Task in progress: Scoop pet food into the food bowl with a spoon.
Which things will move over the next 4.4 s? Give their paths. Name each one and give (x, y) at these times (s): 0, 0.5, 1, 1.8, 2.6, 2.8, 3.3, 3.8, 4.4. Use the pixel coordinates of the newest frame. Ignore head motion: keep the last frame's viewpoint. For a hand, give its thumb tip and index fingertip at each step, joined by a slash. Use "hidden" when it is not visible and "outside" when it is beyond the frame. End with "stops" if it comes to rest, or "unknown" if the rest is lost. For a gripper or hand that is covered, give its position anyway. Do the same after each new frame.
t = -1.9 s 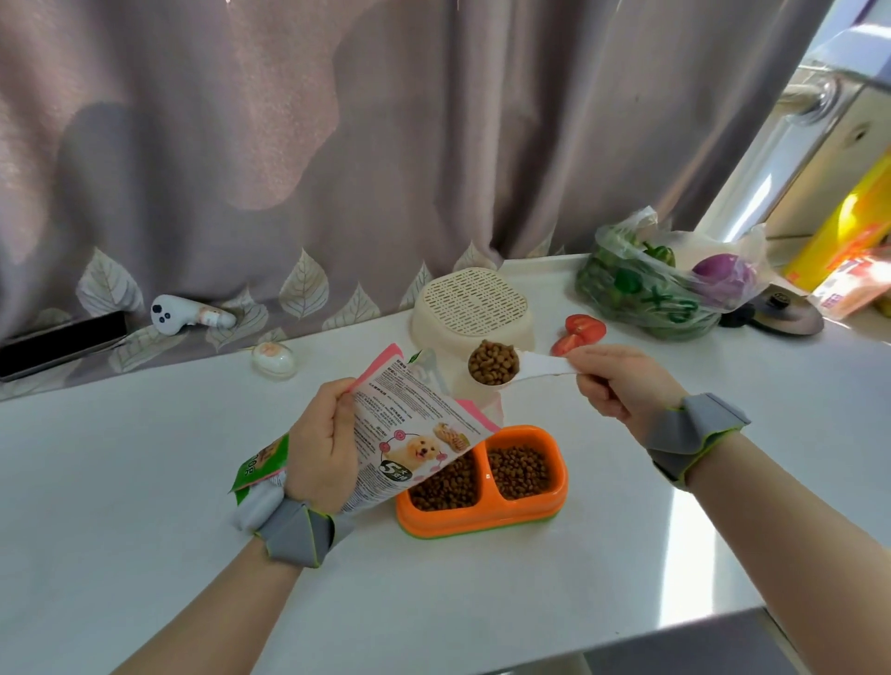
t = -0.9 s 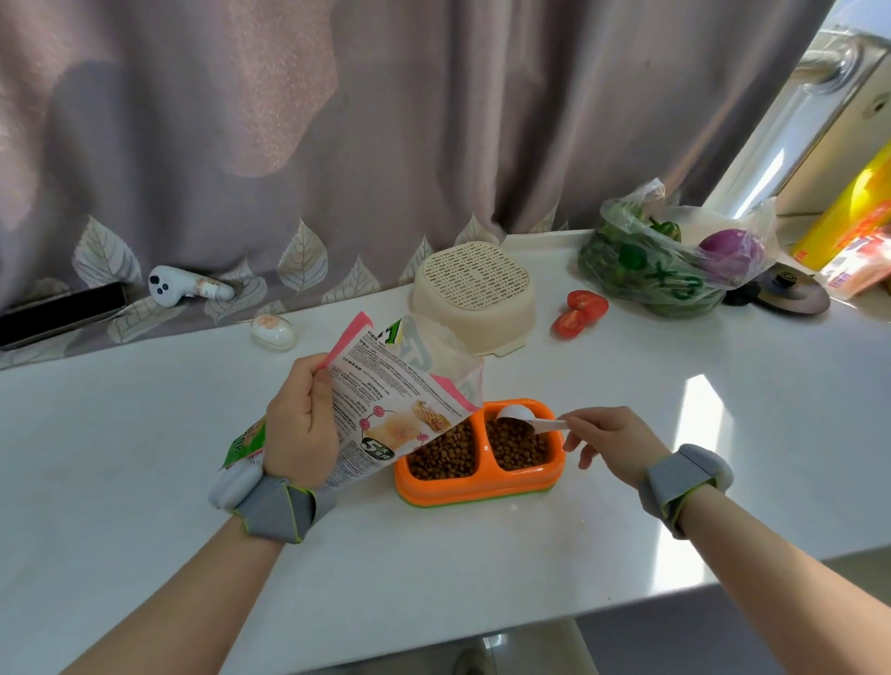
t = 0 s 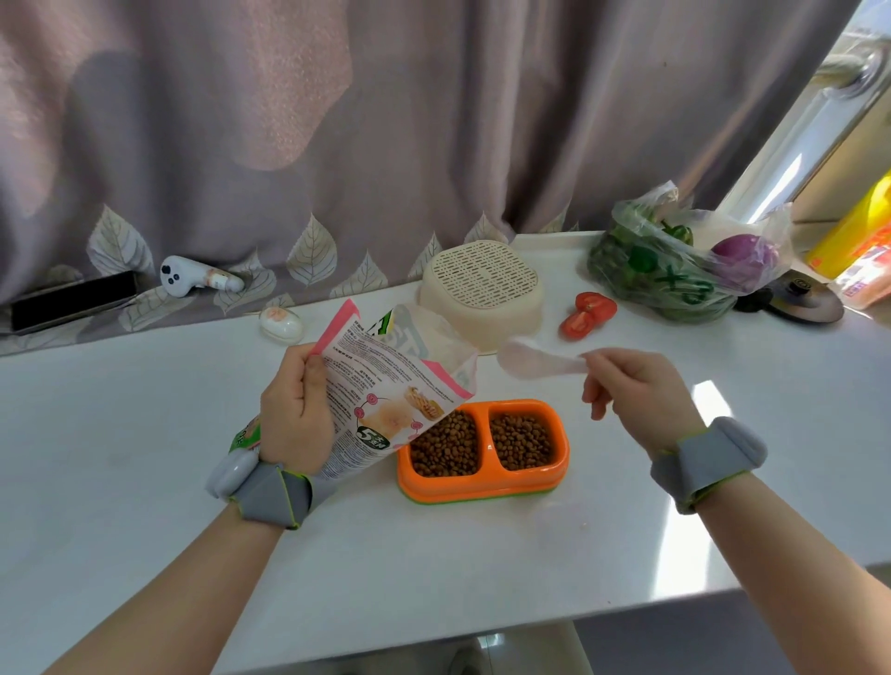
white plastic scoop spoon: (540, 362) hidden hidden (438, 344) (554, 414) (552, 415) (534, 416) (541, 413) (448, 351)
pink and white pet food bag: (373, 394) (367, 409) (355, 419) (369, 406) (390, 406) (392, 407) (397, 408) (395, 405) (366, 405)
left hand: (313, 355)/(329, 351) (319, 364)/(343, 350) (309, 373)/(328, 355) (324, 363)/(345, 343) (339, 362)/(357, 352) (342, 362)/(359, 351) (347, 362)/(361, 352) (344, 361)/(361, 351) (315, 359)/(335, 345)
right hand: (588, 355)/(575, 383) (404, 337)/(406, 343) (386, 382)/(386, 384) (486, 324)/(495, 338) (595, 413)/(593, 425) (592, 413)/(586, 430) (562, 421)/(555, 424) (576, 417)/(575, 445) (502, 342)/(491, 350)

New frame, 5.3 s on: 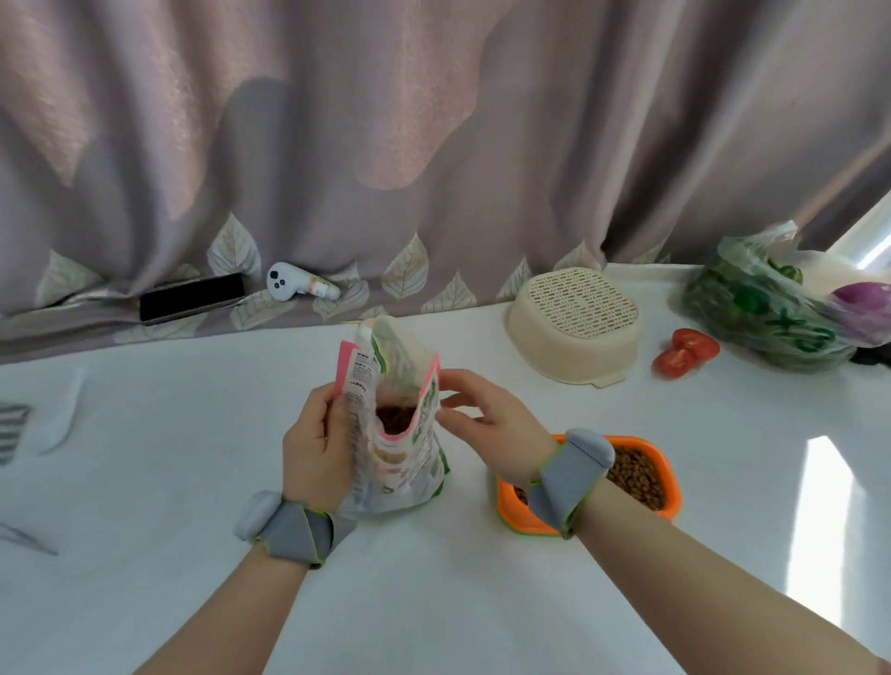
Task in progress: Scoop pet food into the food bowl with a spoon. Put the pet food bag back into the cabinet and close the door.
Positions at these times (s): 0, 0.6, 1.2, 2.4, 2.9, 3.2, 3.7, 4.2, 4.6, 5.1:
pink and white pet food bag: (393, 425) (382, 439) (542, 512) (586, 660) (581, 627) (579, 609) (576, 580) stops
left hand: (343, 398)/(357, 385) (288, 417)/(305, 422) (435, 463)/(457, 489) (565, 617)/(558, 611) unknown
right hand: (435, 407)/(418, 374) (469, 379)/(460, 377) (697, 514)/(700, 549) outside unknown

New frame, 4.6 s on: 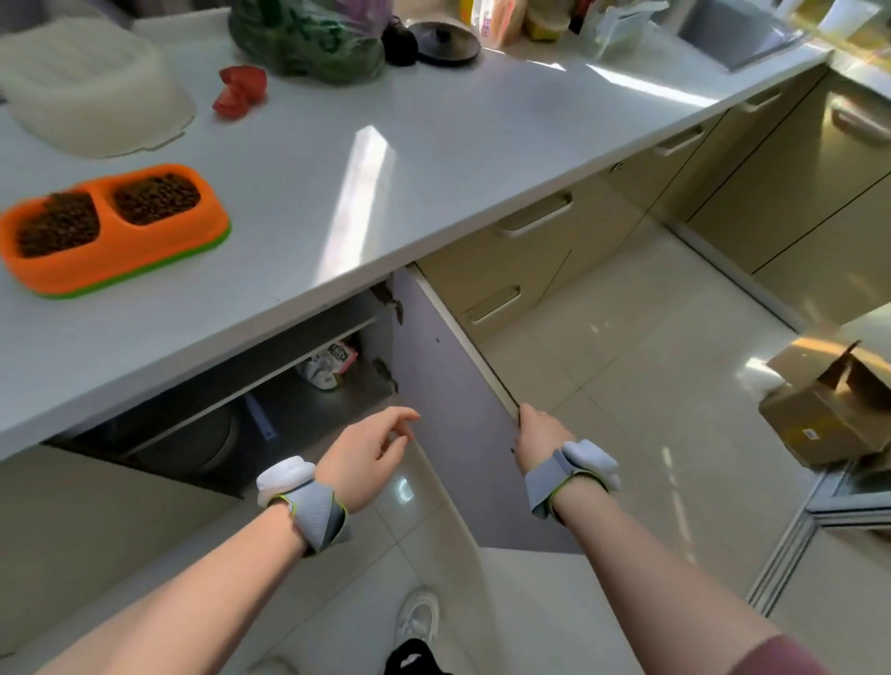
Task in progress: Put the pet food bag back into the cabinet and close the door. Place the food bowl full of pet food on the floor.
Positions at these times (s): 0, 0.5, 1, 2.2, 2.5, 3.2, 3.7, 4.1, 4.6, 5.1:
orange double food bowl: (111, 227) (111, 227) (111, 227) (111, 227) (108, 221) outside outside hidden hidden hidden
cabinet door: (466, 425) (357, 384) (284, 405) (263, 387) (263, 387) (263, 387) (263, 387) hidden hidden hidden
left hand: (404, 435)/(421, 413) (258, 510)/(238, 422) (94, 468)/(77, 384) (96, 244)/(8, 161) (115, 262)/(43, 174) outside outside unknown
right hand: (526, 434)/(522, 430) (264, 474)/(286, 448) (158, 418)/(178, 384) (118, 257)/(94, 150) (134, 261)/(91, 168) (51, 271)/outside outside unknown

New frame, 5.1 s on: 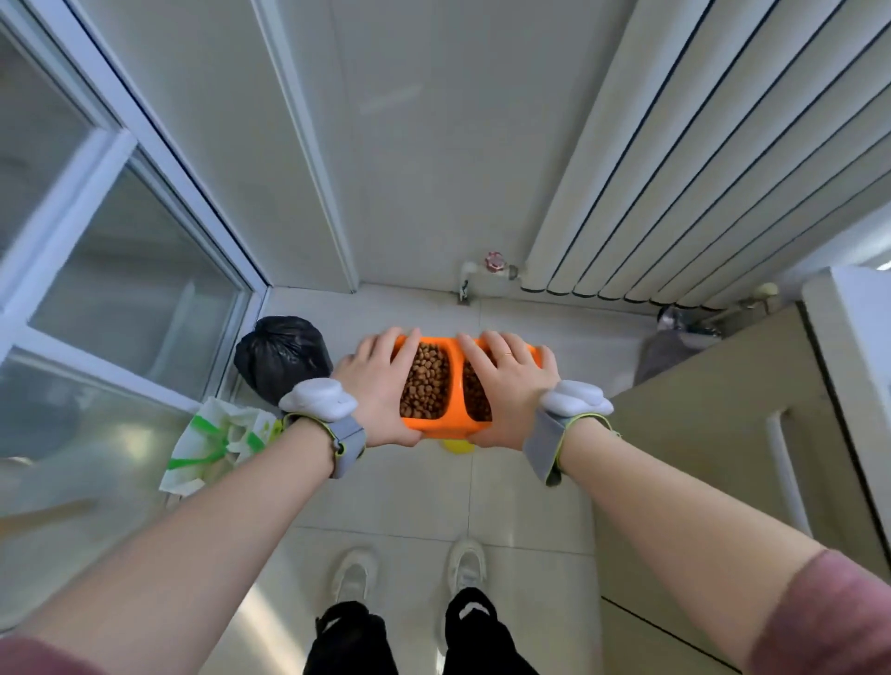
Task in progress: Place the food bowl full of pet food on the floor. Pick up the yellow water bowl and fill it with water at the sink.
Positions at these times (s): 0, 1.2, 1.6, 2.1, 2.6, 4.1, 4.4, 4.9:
orange double food bowl: (452, 385) (397, 420) (399, 420) (399, 420) (399, 413) (399, 413) (399, 413) hidden
yellow water bowl: (458, 445) (458, 445) (458, 445) (458, 445) (458, 445) (462, 418) (460, 402) (479, 405)
left hand: (425, 430)/(420, 320) (386, 439)/(386, 398) (390, 439)/(388, 398) (383, 448)/(389, 410) (404, 441)/(408, 415) (449, 412)/(443, 403) (441, 394)/(441, 381) (455, 373)/(453, 354)
right hand: (465, 434)/(459, 328) (404, 441)/(405, 405) (405, 440)/(409, 404) (401, 455)/(415, 418) (429, 432)/(444, 410) (485, 428)/(487, 419) (483, 409)/(490, 394) (529, 409)/(528, 394)

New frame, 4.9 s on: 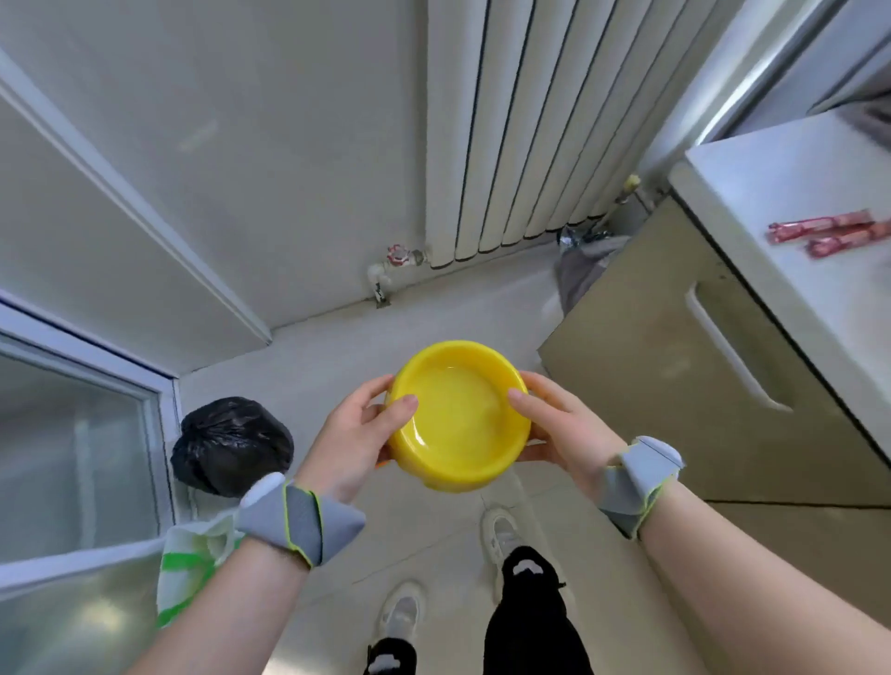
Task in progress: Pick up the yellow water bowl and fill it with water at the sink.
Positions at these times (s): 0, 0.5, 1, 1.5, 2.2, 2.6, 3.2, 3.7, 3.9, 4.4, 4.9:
yellow water bowl: (458, 415) outside hidden hidden hidden hidden hidden hidden hidden hidden hidden
left hand: (423, 399)/(410, 379) outside unknown
right hand: (502, 393)/(492, 378) outside unknown

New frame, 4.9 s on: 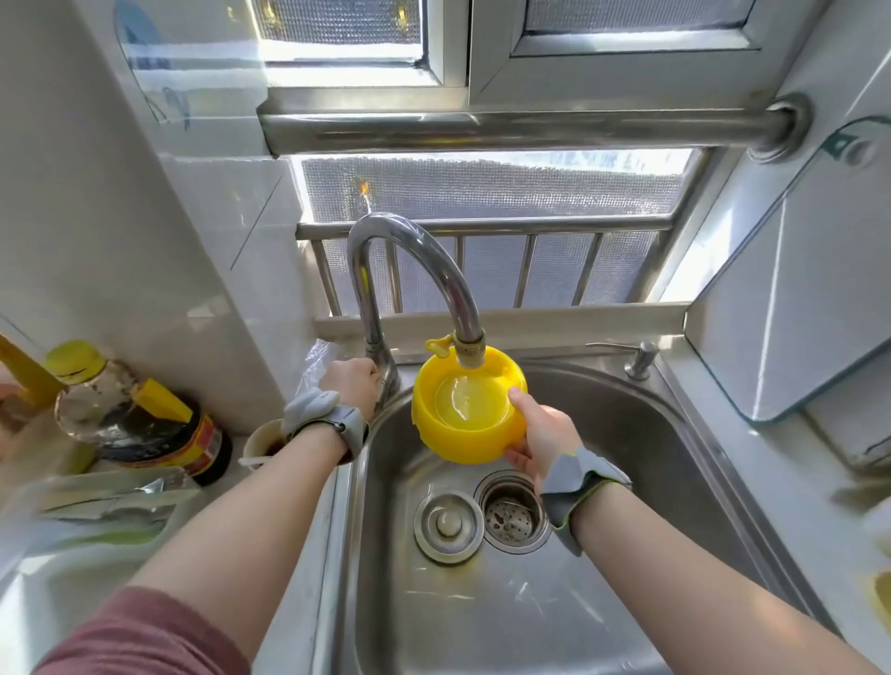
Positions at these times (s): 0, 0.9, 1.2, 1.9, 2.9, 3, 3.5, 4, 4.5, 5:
yellow water bowl: (469, 405) (462, 409) (465, 412) (467, 414) (465, 419) (464, 420) (458, 421) (450, 430) (424, 503) outside
left hand: (375, 367)/(374, 379) (367, 380)/(370, 375) (368, 378)/(373, 374) (369, 377)/(373, 371) (365, 376)/(372, 375) (367, 376)/(372, 374) (367, 373)/(376, 353) (384, 385)/(388, 378) (368, 475)/(374, 476) outside/(223, 672)
right hand: (510, 386)/(505, 404) (502, 393)/(502, 412) (504, 394)/(501, 414) (507, 393)/(507, 415) (503, 402)/(498, 422) (502, 403)/(499, 424) (498, 402)/(495, 422) (492, 410)/(488, 429) (467, 470)/(461, 488) (359, 608)/(360, 642)

